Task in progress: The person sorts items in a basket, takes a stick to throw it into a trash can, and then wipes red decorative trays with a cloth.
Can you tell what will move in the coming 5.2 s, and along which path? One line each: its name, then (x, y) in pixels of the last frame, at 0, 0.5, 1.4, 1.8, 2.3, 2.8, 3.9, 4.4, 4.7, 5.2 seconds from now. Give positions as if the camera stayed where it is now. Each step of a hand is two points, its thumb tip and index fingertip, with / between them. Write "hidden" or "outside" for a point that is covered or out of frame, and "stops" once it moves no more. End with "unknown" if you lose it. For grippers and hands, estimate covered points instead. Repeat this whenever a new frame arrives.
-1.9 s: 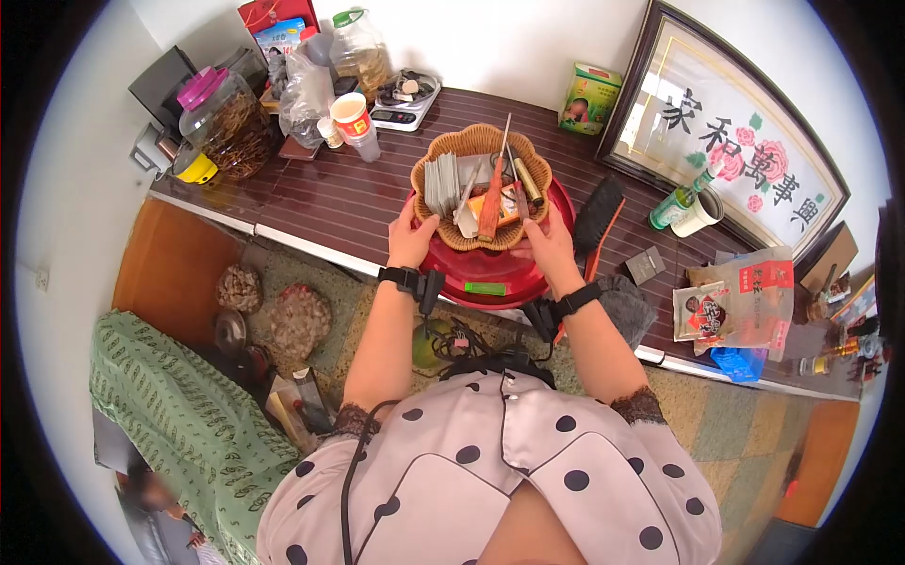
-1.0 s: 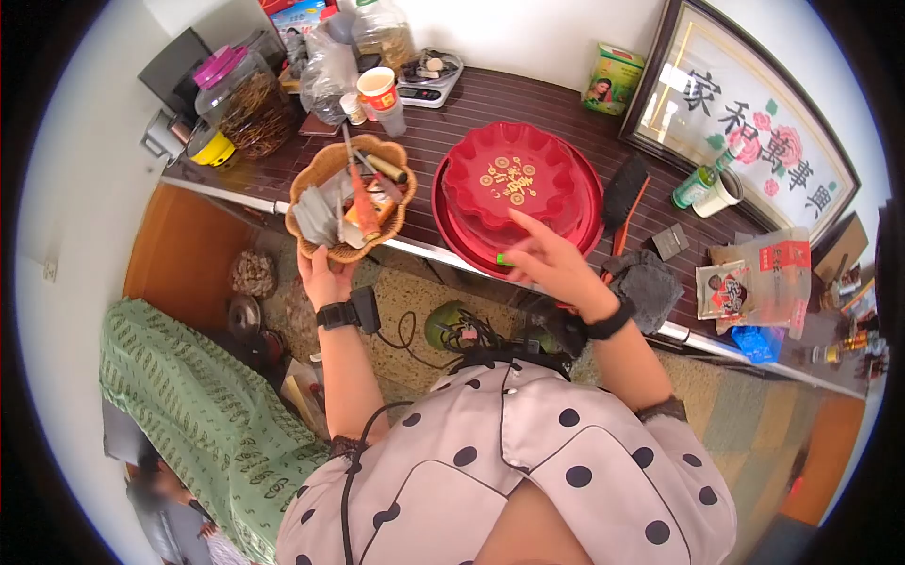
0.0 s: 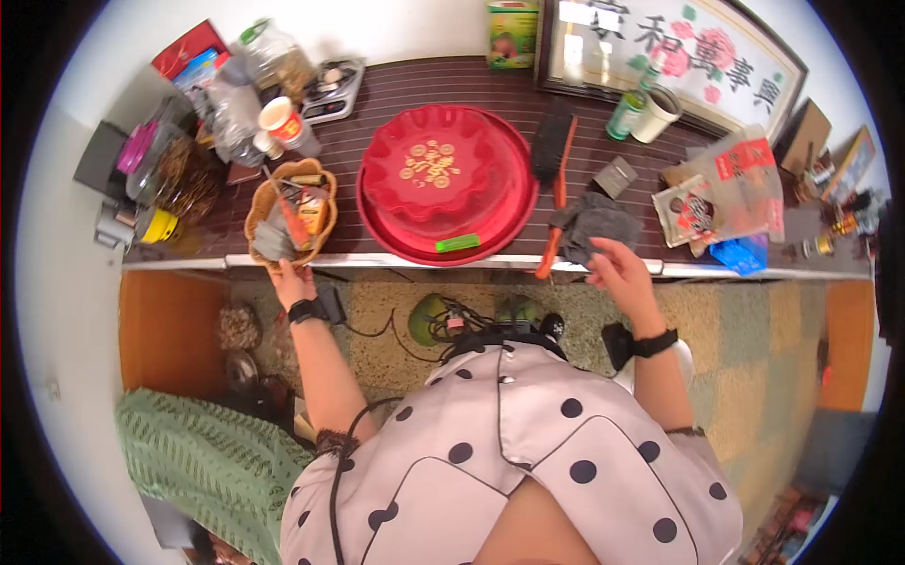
orange-handled black brush: (559, 177) (559, 182) (298, 177) (297, 195) (291, 199) (298, 201) stops
small gray box: (614, 177) (614, 177) (614, 177) (614, 177) (614, 177) (614, 177) (607, 174) (369, 285) (343, 267) (273, 150)
left hand: (278, 259)/(275, 255) (300, 305)/(296, 305) (284, 377)/(277, 369) (282, 404)/(278, 397) (279, 361)/(275, 349) (316, 271)/(314, 249) (322, 313)/(314, 290) (384, 301)/(375, 251) (338, 271)/(318, 231) (284, 159)/(266, 147)
right hand: (596, 259)/(593, 243) (537, 259)/(551, 280) (357, 234)/(382, 228) (344, 232)/(364, 221) (347, 259)/(371, 241) (588, 264)/(601, 223) (600, 176)/(604, 165) (424, 335)/(378, 306) (459, 329)/(433, 258) (586, 304)/(598, 256)

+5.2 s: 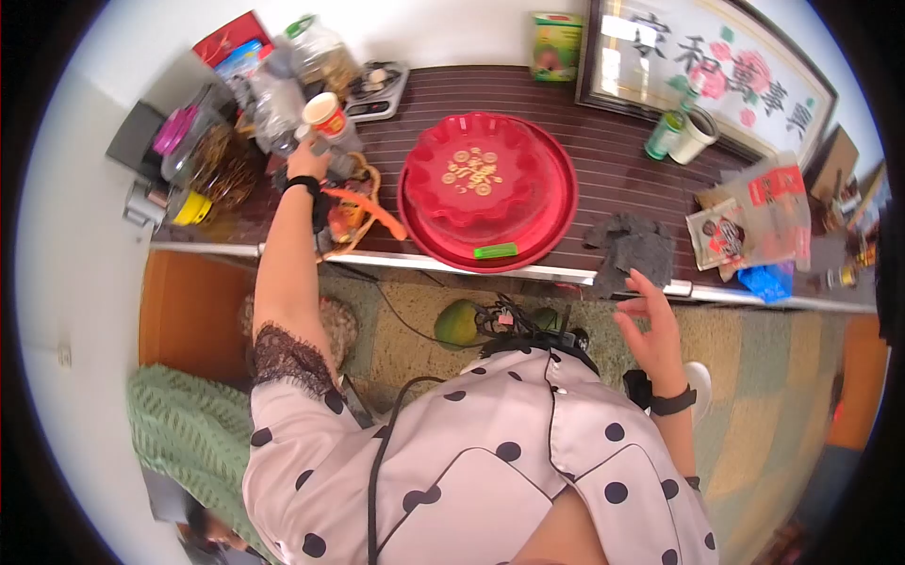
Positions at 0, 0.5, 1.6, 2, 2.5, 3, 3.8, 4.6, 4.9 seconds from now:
small gray box: (317, 144) (332, 163) (338, 158) (340, 158) (337, 160) stops
gray cloth: (631, 251) (631, 251) (631, 251) (631, 251) (668, 249) (650, 240) (710, 226) (607, 239) (639, 250)
left hand: (327, 154)/(309, 141) (320, 165)/(307, 145) (339, 172)/(328, 168) (337, 168)/(328, 156) (506, 191)/(520, 149) (607, 204)/(613, 196) (544, 209)/(547, 190) (612, 229)/(618, 207) (506, 198)/(494, 179)
right hand: (618, 320)/(634, 273) (638, 297)/(661, 258) (639, 300)/(658, 268) (645, 291)/(667, 262) (702, 211)/(702, 207) (716, 173)/(713, 158) (750, 181)/(730, 170) (581, 277)/(630, 208) (661, 246)/(683, 202)

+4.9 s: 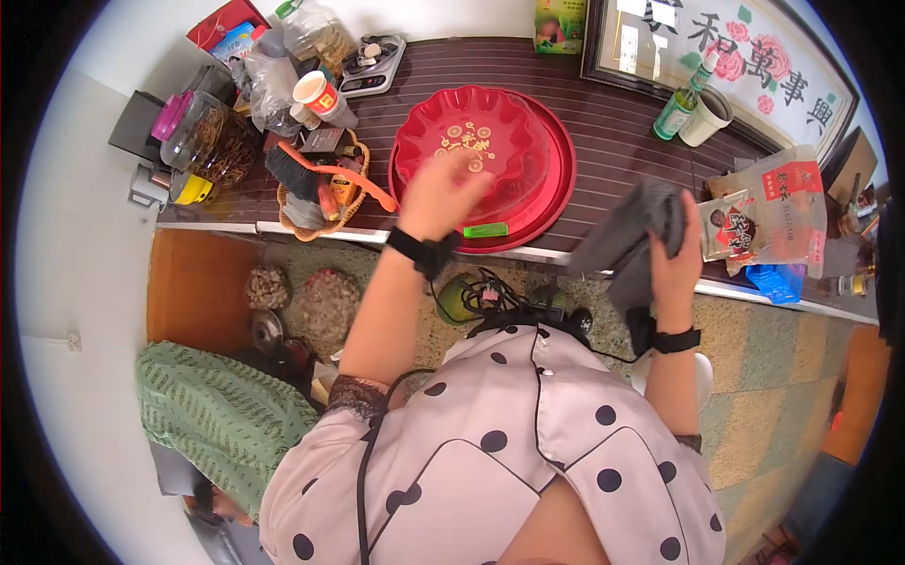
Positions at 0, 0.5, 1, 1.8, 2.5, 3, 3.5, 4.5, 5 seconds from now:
gray cloth: (633, 240) (649, 229) (655, 232) (653, 233) (647, 200) (645, 176) (651, 158) (631, 183) (617, 175)
red scalloped tray with gold characters: (464, 145) (467, 144) (462, 138) (510, 115) (608, 198) (607, 191) (587, 175) (606, 205) (608, 207)
left hand: (488, 178)/(478, 157) (420, 160)/(389, 143) (405, 151)/(383, 144) (468, 198)/(466, 165) (555, 297)/(544, 215) (533, 291)/(538, 228) (525, 284)/(536, 239) (552, 299)/(548, 207) (538, 296)/(563, 233)
right hand: (660, 237)/(686, 191) (637, 245)/(642, 211) (637, 247)/(642, 212) (652, 231)/(662, 204) (648, 202)/(668, 184) (607, 216)/(618, 177) (652, 184)/(670, 126) (634, 173)/(648, 156) (621, 148)/(645, 123)

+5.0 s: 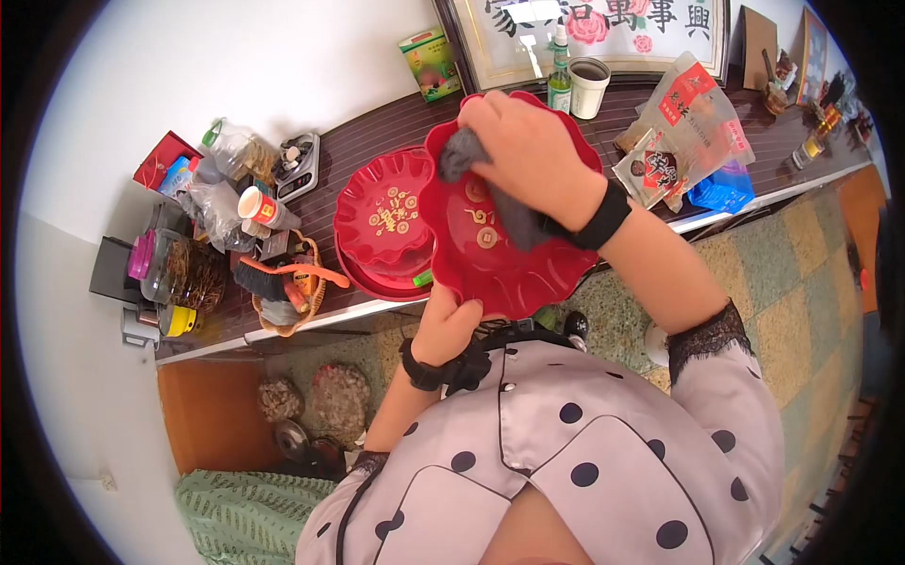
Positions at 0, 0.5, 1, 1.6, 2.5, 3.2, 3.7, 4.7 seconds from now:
gray cloth: (484, 177) (499, 160) (507, 189) (564, 111) (513, 143) (547, 147) (548, 127) (576, 117)
red scalloped tray with gold characters: (506, 206) (502, 209) (515, 235) (487, 217) (506, 237) (495, 227) (470, 213) (444, 202)
left hand: (473, 305)/(472, 244) (466, 306)/(460, 246) (469, 316)/(472, 246) (437, 316)/(431, 261) (448, 331)/(426, 250) (436, 320)/(427, 258) (415, 316)/(403, 257) (402, 310)/(387, 259)
right hand: (475, 154)/(477, 125) (492, 143)/(491, 110) (489, 151)/(455, 136) (575, 35)/(560, 22) (515, 142)/(491, 103) (525, 110)/(515, 94) (545, 92)/(531, 58) (573, 83)/(555, 85)

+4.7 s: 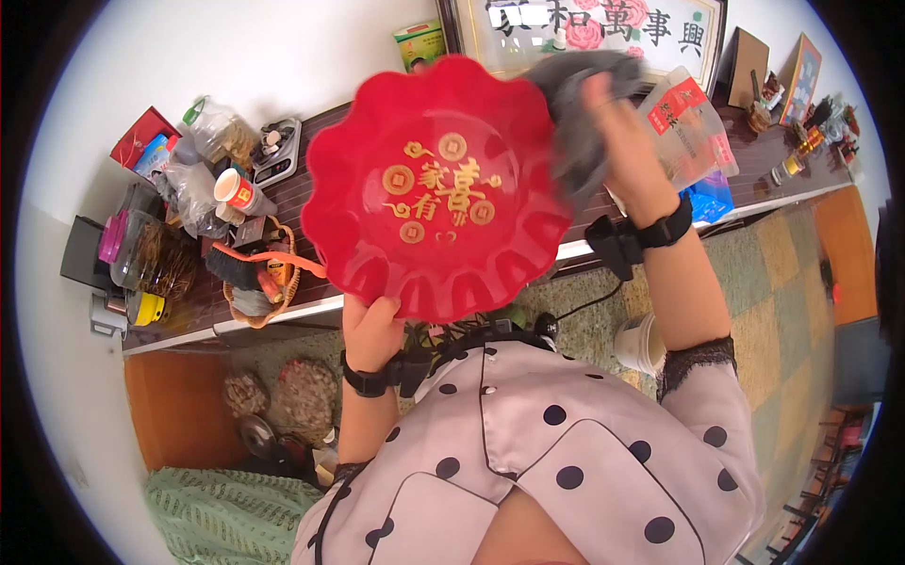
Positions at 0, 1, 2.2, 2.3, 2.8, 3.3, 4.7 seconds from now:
gray cloth: (583, 116) (583, 158) (589, 196) (596, 195) (484, 234) (478, 255) (454, 256)
red scalloped tray with gold characters: (438, 191) (422, 182) (409, 182) (402, 182) (423, 180) (431, 186) (416, 180)
left hand: (389, 301)/(375, 247) (381, 292)/(371, 253) (375, 296)/(358, 253) (368, 295)/(349, 251) (398, 293)/(376, 251) (403, 294)/(393, 251) (369, 257)/(385, 230)
right hand: (586, 83)/(563, 84) (594, 139)/(575, 126) (605, 196)/(597, 168) (620, 186)/(615, 161) (515, 250)/(484, 215) (509, 257)/(480, 238) (479, 267)/(457, 262)

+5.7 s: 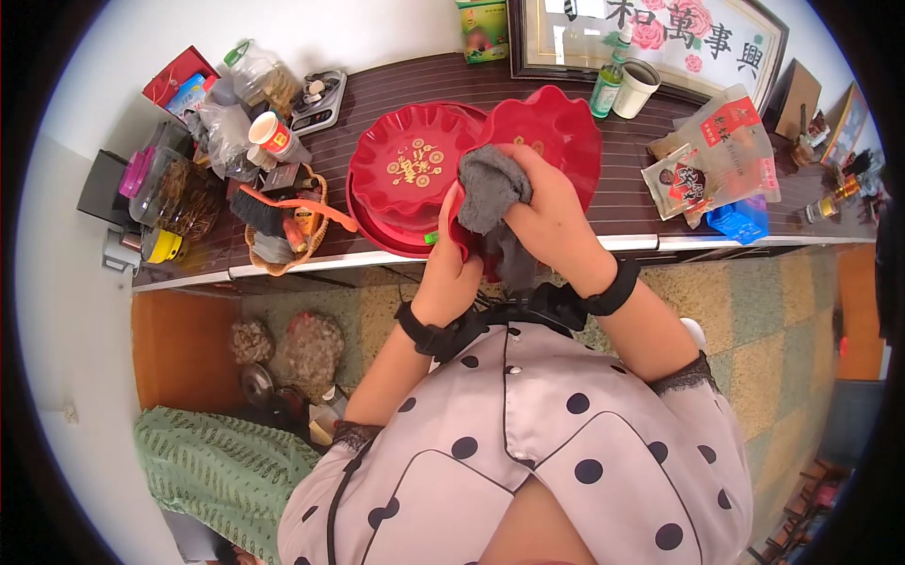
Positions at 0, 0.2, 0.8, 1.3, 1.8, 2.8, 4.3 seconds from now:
gray cloth: (492, 191) (481, 203) (549, 216) (662, 193) (607, 214) (513, 233) (534, 173)
red scalloped tray with gold characters: (530, 162) (533, 155) (487, 130) (566, 170) (484, 181) (478, 179) (502, 211)
left hand: (468, 261)/(454, 186) (468, 259)/(458, 193) (435, 224)/(418, 172) (510, 265)/(453, 167) (386, 219)/(435, 187) (437, 249)/(457, 210) (507, 290)/(511, 261)
right hand: (499, 201)/(492, 151) (497, 220)/(485, 159) (543, 227)/(542, 187) (635, 202)/(604, 162) (593, 204)/(586, 187) (542, 258)/(489, 216) (555, 202)/(520, 151)

